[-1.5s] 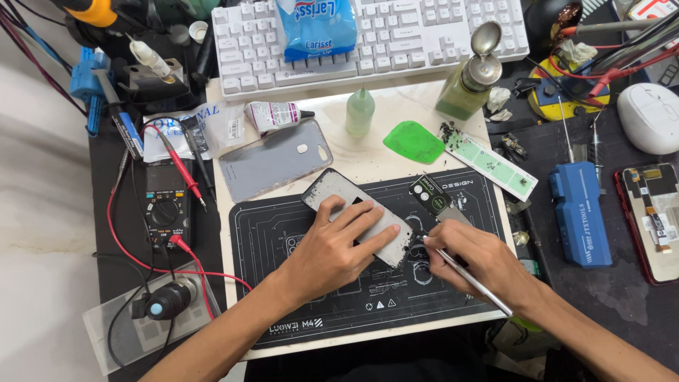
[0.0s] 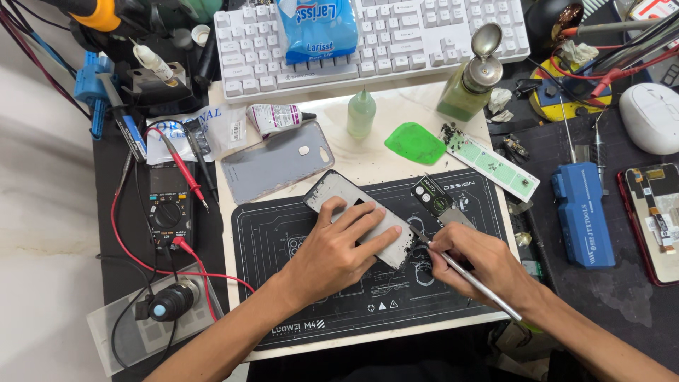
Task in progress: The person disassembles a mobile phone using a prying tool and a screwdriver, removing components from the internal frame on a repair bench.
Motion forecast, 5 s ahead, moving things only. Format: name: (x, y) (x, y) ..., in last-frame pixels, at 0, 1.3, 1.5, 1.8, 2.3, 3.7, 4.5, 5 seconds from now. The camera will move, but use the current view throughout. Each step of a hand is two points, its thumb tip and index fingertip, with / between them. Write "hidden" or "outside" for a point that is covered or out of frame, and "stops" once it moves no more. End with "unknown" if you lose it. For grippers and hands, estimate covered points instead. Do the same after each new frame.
grey phone frame without screen: (359, 219) (359, 217) (358, 216) (368, 209) (493, 154) (356, 164) stops
silver craft knife: (466, 274) (475, 267) (468, 258) (453, 246) (444, 243) stops
blue electric rotary tool with metal rod: (582, 213) (582, 213) (582, 213) (582, 213) (582, 213) (553, 196) (522, 225) (504, 228)
left hand: (377, 252)/(397, 229) (372, 258)/(396, 229) (370, 250)/(395, 228) (374, 248)/(408, 226) (455, 191)/(442, 105) (352, 163)/(395, 155) (315, 152)/(388, 149) (318, 154)/(390, 165)
right hand: (431, 263)/(437, 251) (433, 251)/(440, 240) (440, 241)/(434, 226) (457, 233)/(435, 205) (533, 192)/(508, 177) (532, 217)/(554, 165) (502, 251)/(508, 192) (495, 252)/(492, 197)

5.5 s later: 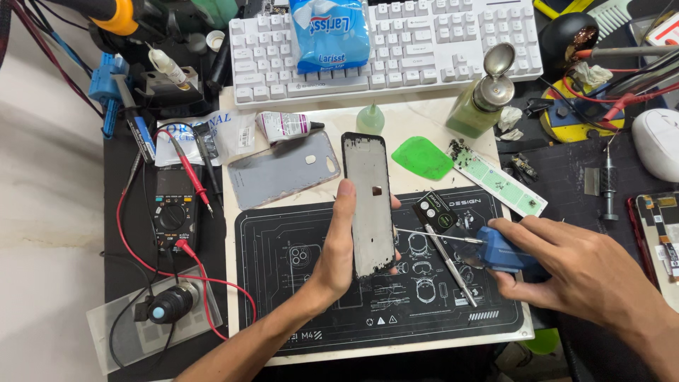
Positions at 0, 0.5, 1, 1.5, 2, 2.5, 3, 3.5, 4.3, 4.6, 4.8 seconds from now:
grey phone frame without screen: (368, 204) (372, 201) (368, 201) (370, 200) (371, 202) (365, 202) (371, 203) (377, 205) (372, 203) (376, 204) (382, 208)
blue electric rotary tool with metal rod: (509, 253) (498, 256) (498, 262) (500, 265) (501, 265) (497, 269) (502, 263) (506, 258) (505, 263) (506, 256) (511, 250)
left hand: (340, 190)/(394, 208) (346, 183)/(395, 210) (337, 178)/(396, 208) (338, 179)/(397, 207) (339, 181)/(397, 207) (330, 178)/(390, 201) (338, 183)/(396, 209) (347, 185)/(401, 212) (341, 183)/(397, 207) (345, 183)/(402, 211) (352, 186)/(405, 215)
right hand: (501, 280)/(493, 221) (490, 283)/(481, 224) (491, 289)/(479, 228) (493, 291)/(480, 230) (493, 294)/(484, 233) (490, 298)/(486, 240) (493, 294)/(487, 231) (496, 285)/(492, 225) (494, 292)/(494, 232) (494, 282)/(495, 228) (496, 275)/(501, 221)

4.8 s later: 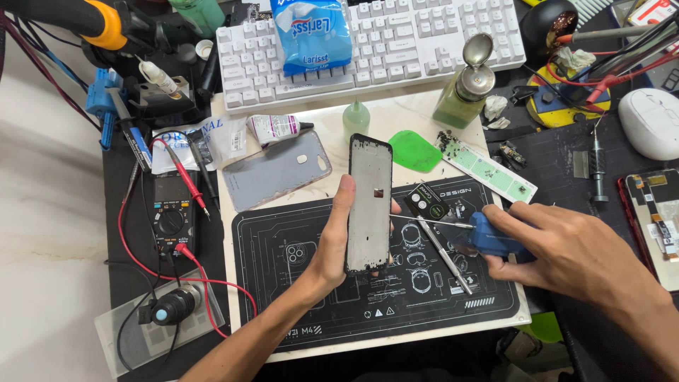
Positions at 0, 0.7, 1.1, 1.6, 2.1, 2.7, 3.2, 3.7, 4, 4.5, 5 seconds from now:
grey phone frame without screen: (370, 203) (371, 201) (367, 200) (366, 201) (371, 200) (371, 200) (368, 199) (365, 199) (365, 198) (356, 197) (356, 199)
blue electric rotary tool with metal rod: (501, 238) (499, 240) (499, 244) (500, 245) (501, 245) (501, 244) (503, 241) (505, 243) (505, 246) (516, 248) (533, 232)
left hand: (338, 182)/(395, 209) (338, 182)/(394, 208) (334, 182)/(393, 205) (334, 182)/(394, 206) (343, 186)/(394, 207) (342, 185)/(395, 205) (336, 184)/(396, 205) (330, 183)/(395, 203) (329, 183)/(395, 203) (314, 176)/(392, 195) (307, 178)/(396, 188)
right hand: (489, 264)/(491, 209) (490, 269)/(488, 213) (492, 271)/(482, 213) (492, 272)/(485, 216) (492, 272)/(485, 216) (493, 270)/(485, 213) (497, 268)/(490, 210) (499, 274)/(494, 216) (498, 274)/(494, 218) (509, 272)/(504, 216) (514, 255)/(512, 204)

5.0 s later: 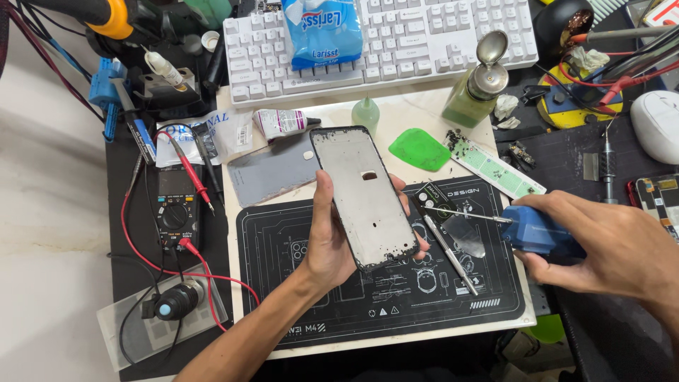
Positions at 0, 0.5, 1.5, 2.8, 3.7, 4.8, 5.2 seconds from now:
grey phone frame without screen: (364, 196) (364, 196) (377, 201) (395, 219) (370, 234) (388, 245) (388, 245)
silver craft knife: (448, 251) (448, 251) (448, 251) (448, 251) (497, 256) (463, 299) (460, 299)
blue electric rotary tool with metal rod: (541, 233) (535, 241) (589, 226) (609, 260) (597, 253) stops
left hand: (314, 174)/(405, 186) (331, 192)/(400, 186) (375, 227)/(400, 185) (401, 234)/(404, 230) (347, 265)/(370, 232) (378, 263)/(399, 242) (379, 262)/(399, 242)
right hand: (520, 256)/(519, 205) (517, 266)/(512, 207) (567, 253)/(578, 204) (571, 226)/(625, 207) (506, 279)/(511, 259) (436, 286)/(443, 272) (436, 283)/(444, 272)

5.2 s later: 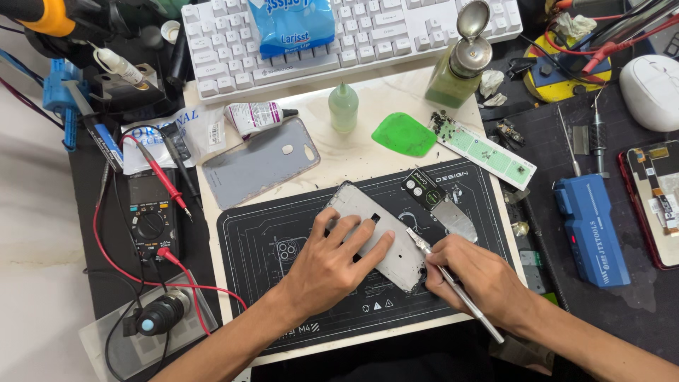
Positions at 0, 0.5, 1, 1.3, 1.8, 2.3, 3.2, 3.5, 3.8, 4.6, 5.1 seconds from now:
silver craft knife: (453, 284) (472, 315) (459, 282) (457, 280) (448, 272) (449, 274) (442, 270) (445, 271) (444, 270) (442, 268) (438, 268)
right hand: (427, 271)/(434, 259) (442, 309)/(461, 298) (429, 267)/(436, 255) (428, 266)/(437, 255) (420, 261)/(426, 248) (417, 262)/(426, 251) (415, 258)/(422, 245) stops

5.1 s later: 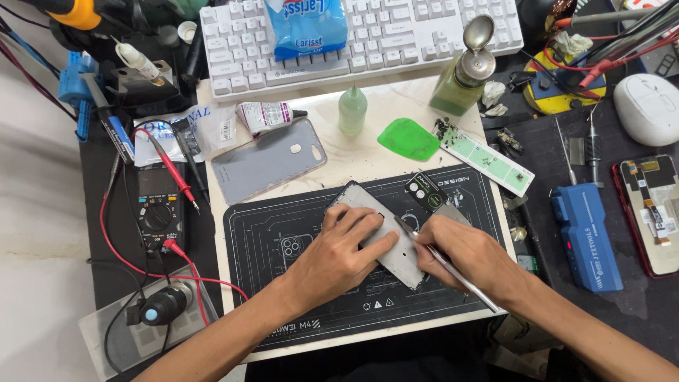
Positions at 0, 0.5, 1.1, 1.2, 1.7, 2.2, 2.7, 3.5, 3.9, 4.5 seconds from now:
silver craft knife: (446, 264) (446, 263) (467, 265) (466, 265) (462, 268) (465, 264) (468, 267) (462, 266) (457, 272) (455, 271)

